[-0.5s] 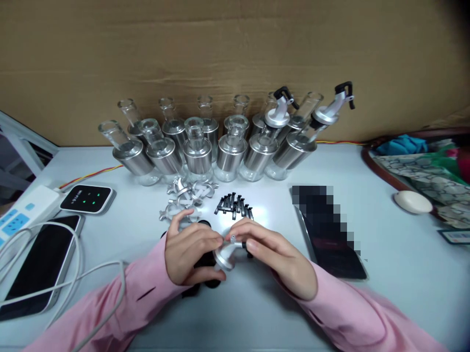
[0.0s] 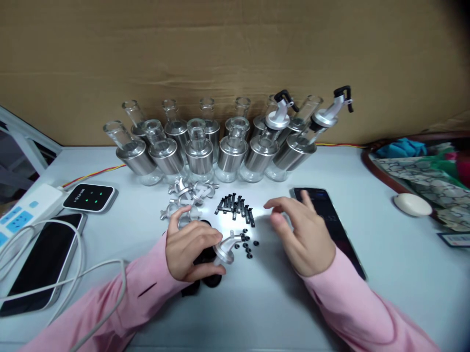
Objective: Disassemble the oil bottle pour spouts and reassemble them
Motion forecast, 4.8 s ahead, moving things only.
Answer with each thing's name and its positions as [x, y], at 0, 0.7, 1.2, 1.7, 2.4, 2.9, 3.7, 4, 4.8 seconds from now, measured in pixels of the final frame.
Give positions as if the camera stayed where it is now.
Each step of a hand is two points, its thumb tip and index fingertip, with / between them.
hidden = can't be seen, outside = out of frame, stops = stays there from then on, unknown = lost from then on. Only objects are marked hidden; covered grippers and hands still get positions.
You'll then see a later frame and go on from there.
silver pour spout: [226, 249] [236, 243] [245, 229] [239, 233] [234, 235] [232, 244] [232, 246] [231, 246] [250, 225]
black ribbed stopper: hidden [207, 250] [212, 235] [216, 239] [215, 238] [214, 239] [216, 248] [216, 249] [244, 215]
left hand: [226, 271]/[220, 242] [215, 249]/[223, 232] [214, 241]/[212, 237] [212, 245]/[213, 239] [210, 245]/[209, 239] [203, 243]/[207, 239] [211, 254]/[212, 257] [212, 260]/[212, 253] [224, 273]/[226, 244]
right hand: [266, 218]/[263, 218] [251, 238]/[237, 231] [255, 226]/[247, 219] [250, 234]/[245, 233] [245, 236]/[237, 232] [240, 249]/[235, 246] [242, 246]/[231, 246] [239, 245]/[226, 245] [251, 230]/[242, 227]

